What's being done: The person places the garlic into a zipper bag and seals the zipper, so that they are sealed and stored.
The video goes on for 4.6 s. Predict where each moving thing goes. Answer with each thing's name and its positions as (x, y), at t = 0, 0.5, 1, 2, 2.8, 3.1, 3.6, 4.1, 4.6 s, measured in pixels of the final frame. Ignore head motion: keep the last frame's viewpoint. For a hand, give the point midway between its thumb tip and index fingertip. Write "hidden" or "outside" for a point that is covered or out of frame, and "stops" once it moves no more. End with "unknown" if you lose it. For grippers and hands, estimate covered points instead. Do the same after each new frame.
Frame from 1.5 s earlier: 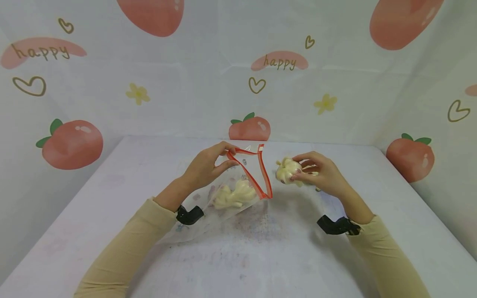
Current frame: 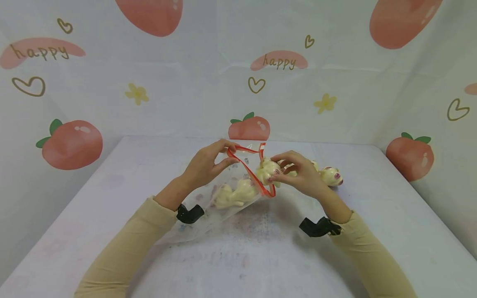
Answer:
white garlic bulb with purple marks: (269, 171) (265, 171) (258, 175) (234, 176) stops
right hand: (271, 170) (265, 172) (262, 174) (254, 181) (270, 176) (278, 174) (293, 170) (310, 165) (331, 160)

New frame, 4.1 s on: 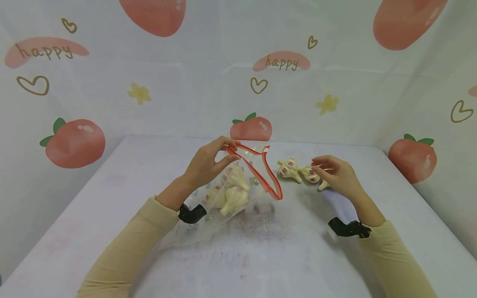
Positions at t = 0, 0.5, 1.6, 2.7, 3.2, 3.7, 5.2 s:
white garlic bulb with purple marks: (334, 177) (334, 177) (333, 177) (336, 176) (340, 172) (339, 169) (326, 164)
right hand: (312, 166) (333, 161) (332, 170) (334, 171) (339, 167) (339, 164) (327, 158)

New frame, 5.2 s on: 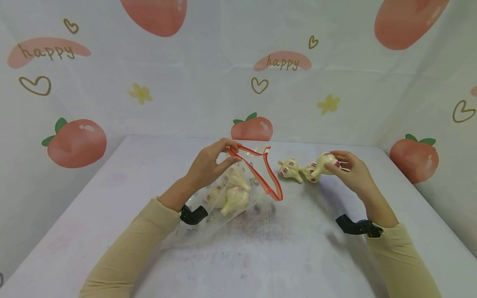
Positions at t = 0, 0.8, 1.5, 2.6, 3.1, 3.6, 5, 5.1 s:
white garlic bulb with purple marks: (327, 164) (319, 164) (311, 164) (298, 165) (293, 165) (288, 167) (274, 172) (273, 172)
right hand: (328, 158) (320, 159) (311, 160) (298, 162) (292, 164) (287, 166) (272, 171) (271, 171)

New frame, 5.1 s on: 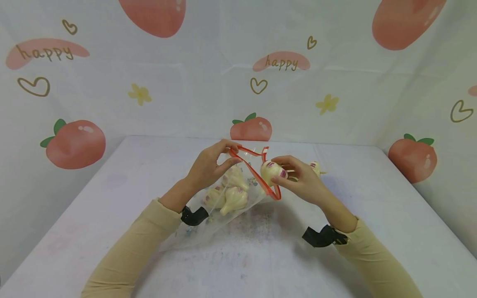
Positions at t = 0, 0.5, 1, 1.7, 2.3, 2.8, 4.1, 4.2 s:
white garlic bulb with purple marks: (272, 172) (265, 174) (261, 177) (254, 190) stops
left hand: (238, 158) (236, 158) (236, 156) (234, 154) (233, 155) (234, 156) (230, 149) (230, 148)
right hand: (271, 171) (263, 172) (260, 174) (261, 175) (263, 177) (269, 177) (281, 173) (282, 173)

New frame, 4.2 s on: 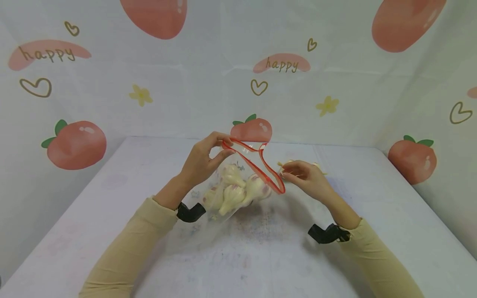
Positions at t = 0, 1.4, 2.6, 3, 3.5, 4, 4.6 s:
right hand: (282, 174) (304, 163) (312, 165) (311, 167) (310, 168) (311, 168) (315, 165)

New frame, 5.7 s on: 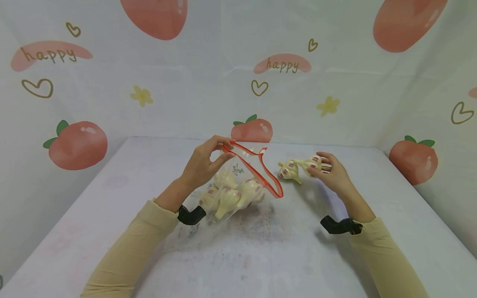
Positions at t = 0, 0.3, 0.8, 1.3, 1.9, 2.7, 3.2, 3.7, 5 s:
white garlic bulb with purple marks: (314, 165) (311, 164) (306, 163) (303, 162) (300, 163) (290, 166) (282, 169) (276, 170) (263, 170)
right hand: (312, 160) (309, 159) (304, 159) (301, 159) (298, 160) (288, 165) (280, 168) (273, 169) (260, 170)

